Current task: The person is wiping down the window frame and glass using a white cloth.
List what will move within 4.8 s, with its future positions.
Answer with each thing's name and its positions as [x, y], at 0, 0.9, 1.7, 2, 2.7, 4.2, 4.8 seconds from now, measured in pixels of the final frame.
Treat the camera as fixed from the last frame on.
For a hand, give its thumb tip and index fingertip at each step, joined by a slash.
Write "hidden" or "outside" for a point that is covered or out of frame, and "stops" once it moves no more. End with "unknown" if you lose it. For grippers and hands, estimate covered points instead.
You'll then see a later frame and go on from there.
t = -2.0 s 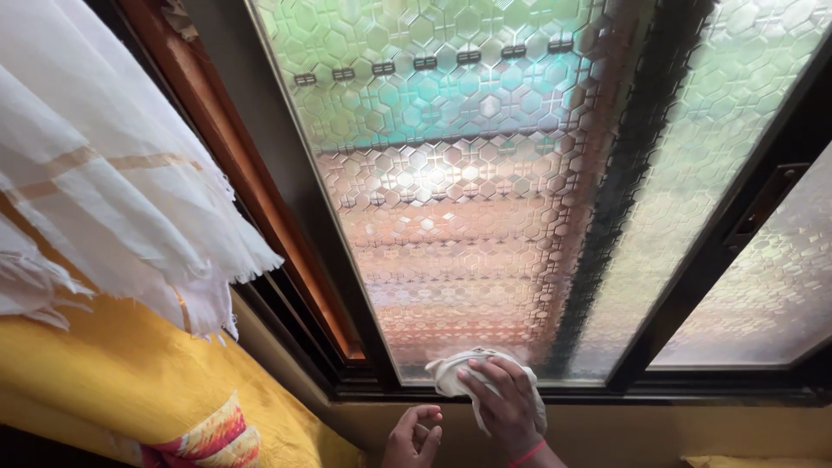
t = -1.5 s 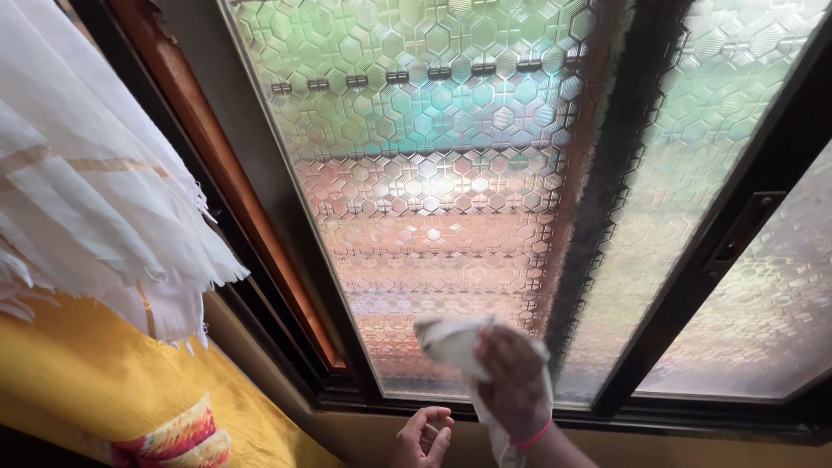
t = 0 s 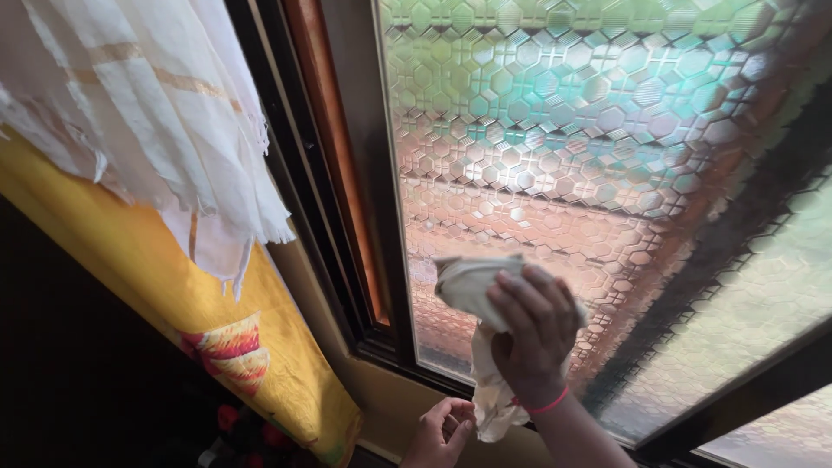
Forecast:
white cleaning cloth: [491, 306] [583, 397] outside outside outside outside outside
left hand: [472, 424]/[472, 410] [478, 433]/[480, 420] outside/[550, 467] outside outside outside outside
right hand: [504, 307]/[496, 289] [600, 401]/[604, 386] outside outside outside outside outside/[731, 467]

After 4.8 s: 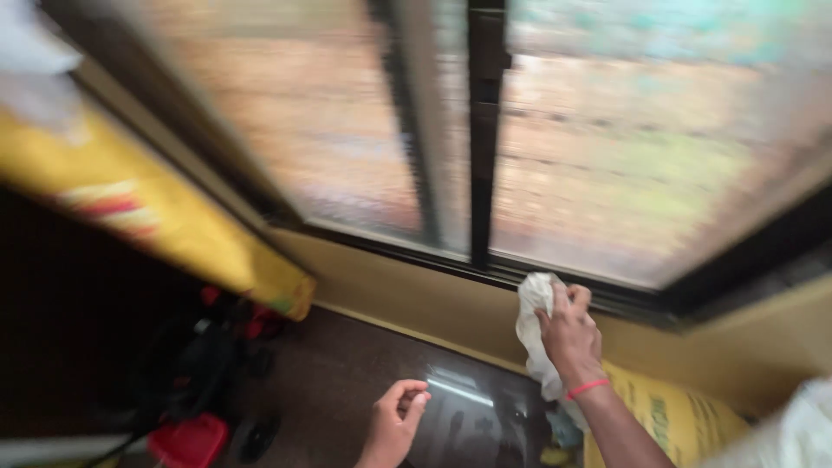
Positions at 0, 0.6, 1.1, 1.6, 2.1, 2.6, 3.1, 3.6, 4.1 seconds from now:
white cleaning cloth: [537, 322] [395, 338] [282, 353] [270, 327] [244, 356] [222, 362] [243, 354] [276, 332] [312, 305]
left hand: [420, 396]/[422, 387] [343, 387]/[346, 362] [258, 355]/[290, 337] [246, 365]/[269, 334] [214, 349]/[243, 333] [210, 343]/[248, 350] [241, 341]/[269, 345] [269, 326]/[290, 317] [292, 307]/[301, 288]
right hand: [533, 311]/[550, 279] [402, 336]/[418, 315] [293, 373]/[306, 342] [280, 331]/[291, 318] [259, 372]/[270, 350] [213, 370]/[194, 390] [257, 322]/[239, 358] [296, 296]/[287, 330] [343, 293]/[338, 299]

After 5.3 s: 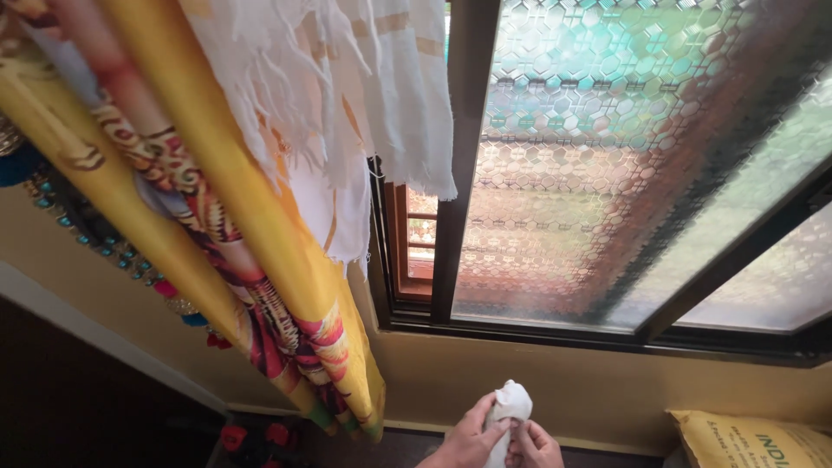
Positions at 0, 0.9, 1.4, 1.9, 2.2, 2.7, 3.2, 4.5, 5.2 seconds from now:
white cleaning cloth: [508, 413] [587, 417] [567, 404] [566, 398] [578, 389] [611, 372] [606, 385] [540, 407] [548, 413]
left hand: [506, 420]/[504, 392] [565, 412]/[585, 399] [561, 404]/[567, 384] [566, 390]/[568, 363] [571, 374]/[590, 362] [617, 404]/[610, 370] [567, 396]/[565, 384] [552, 415]/[553, 406] [548, 414]/[536, 371]
right hand: [520, 423]/[509, 424] [576, 426]/[542, 466] [579, 392]/[541, 416] [575, 385]/[552, 370] [586, 389]/[557, 371] [614, 378]/[595, 361] [606, 381]/[608, 365] [538, 433]/[535, 408] [568, 437]/[544, 431]

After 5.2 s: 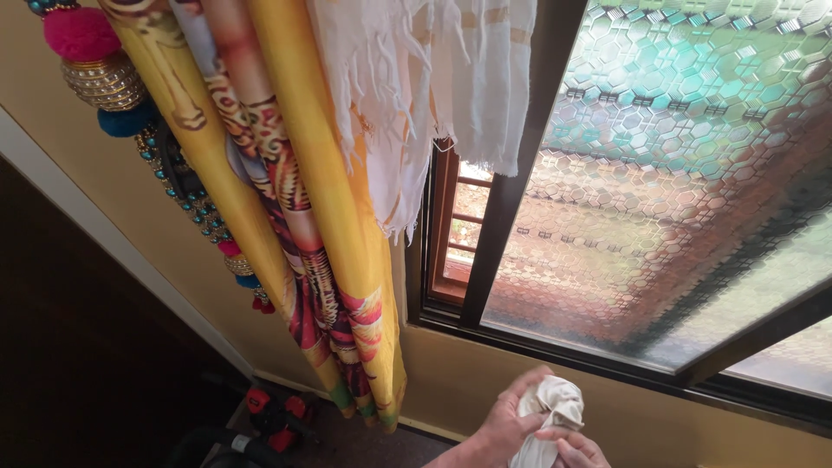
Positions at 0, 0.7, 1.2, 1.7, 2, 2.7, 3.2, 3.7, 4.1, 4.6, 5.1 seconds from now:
white cleaning cloth: [549, 416] [558, 426] [554, 421] [536, 410] [552, 399] [590, 405] [604, 399] [616, 403] [642, 408] [674, 406] [695, 406]
black-framed sliding window panel with textured glass: [670, 185] [670, 185] [670, 185] [670, 185] [670, 185] [714, 181] [716, 177] [738, 187] [770, 194] [807, 199] outside
left hand: [546, 414]/[542, 371] [552, 413]/[567, 402] [551, 408]/[562, 396] [532, 383]/[539, 372] [514, 350]/[483, 315] [510, 340]/[490, 313] [522, 346]/[497, 315] [539, 351]/[517, 325] [563, 360]/[539, 331] [603, 369]/[574, 338] [649, 378]/[617, 345]
right hand: [567, 447]/[544, 436] [566, 412]/[544, 427] [590, 396]/[574, 413] [545, 404]/[545, 381] [569, 380]/[567, 369] [610, 387]/[620, 373] [630, 379]/[629, 363] [645, 381]/[643, 364] [667, 387]/[660, 370] [704, 384]/[690, 369] [758, 395]/[717, 375]

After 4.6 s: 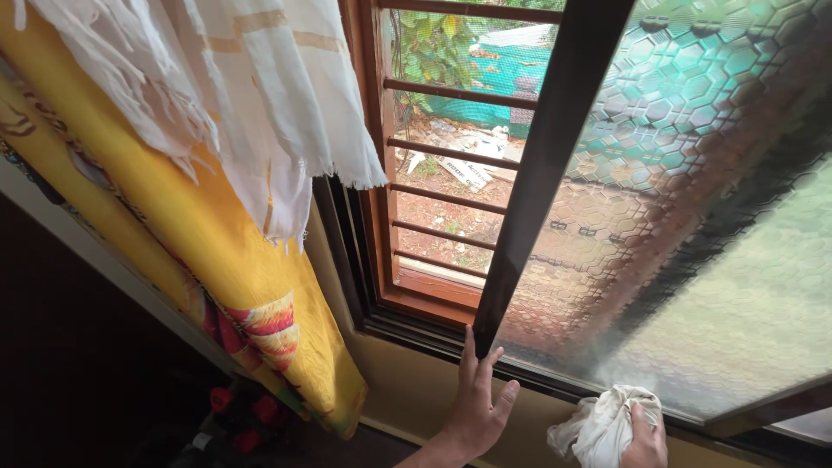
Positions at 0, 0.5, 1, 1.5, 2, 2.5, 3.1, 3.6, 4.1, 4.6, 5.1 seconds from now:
white cleaning cloth: [606, 425] [627, 426] [663, 342] [577, 360] [603, 348] [563, 369] [619, 403] [586, 422] [544, 446] [523, 453] [519, 453]
black-framed sliding window panel with textured glass: [702, 221] [766, 235] outside [815, 260] stops
left hand: [514, 384]/[495, 350] [562, 396]/[540, 359] [557, 384]/[544, 351] [512, 352]/[516, 338] [511, 350]/[532, 353] [511, 351]/[529, 352] [563, 365]/[573, 356] [560, 423]/[568, 405] unknown
right hand: [637, 405]/[626, 388] [689, 420]/[654, 396] [612, 349]/[648, 331] [544, 372]/[567, 332] [562, 343]/[635, 333] [541, 384]/[569, 359] [616, 419]/[631, 390] [596, 444]/[598, 407] outside/[539, 426] outside/[532, 434] [535, 453]/[522, 435]

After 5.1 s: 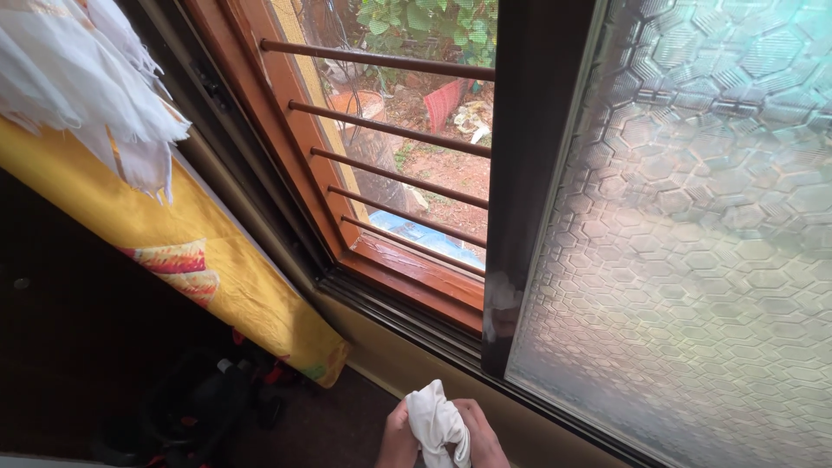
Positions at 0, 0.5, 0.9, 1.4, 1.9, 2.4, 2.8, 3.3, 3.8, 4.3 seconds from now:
white cleaning cloth: [438, 423] [429, 394] [411, 366] [395, 303] [396, 284] [366, 265] [420, 300] [396, 283] [369, 275] [402, 298]
left hand: [424, 403]/[432, 393] [407, 381]/[413, 379] [388, 349]/[385, 346] [380, 338]/[382, 333] [370, 342]/[377, 337] [354, 349]/[362, 342] [374, 359]/[381, 353] stops
right hand: [453, 426]/[446, 407] [439, 402]/[447, 378] [411, 374]/[424, 351] [382, 318]/[380, 297] [387, 287]/[371, 257] [359, 265]/[339, 240] [417, 308]/[404, 279] [390, 288]/[374, 257] [369, 278]/[347, 257] [396, 304]/[379, 274]

